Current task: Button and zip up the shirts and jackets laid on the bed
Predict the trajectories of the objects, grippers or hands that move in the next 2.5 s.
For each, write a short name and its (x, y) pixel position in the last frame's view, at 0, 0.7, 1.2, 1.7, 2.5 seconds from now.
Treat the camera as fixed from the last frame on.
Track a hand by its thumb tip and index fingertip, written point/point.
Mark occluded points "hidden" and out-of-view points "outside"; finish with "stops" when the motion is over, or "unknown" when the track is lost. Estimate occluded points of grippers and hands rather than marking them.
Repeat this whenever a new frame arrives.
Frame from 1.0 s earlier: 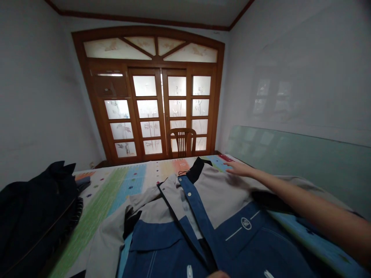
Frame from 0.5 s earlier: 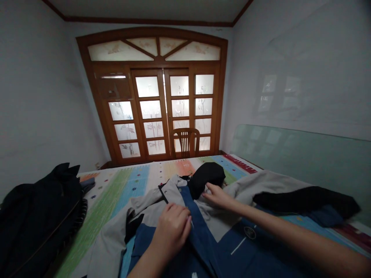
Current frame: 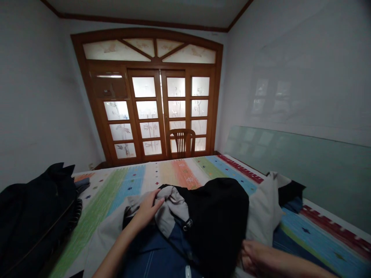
blue and gray jacket with black hood: (197, 236) (199, 239) (223, 232) (202, 214) (201, 225)
left hand: (163, 199)/(162, 192) outside/(207, 273) (178, 221)/(182, 201) (160, 158)/(160, 154) unknown

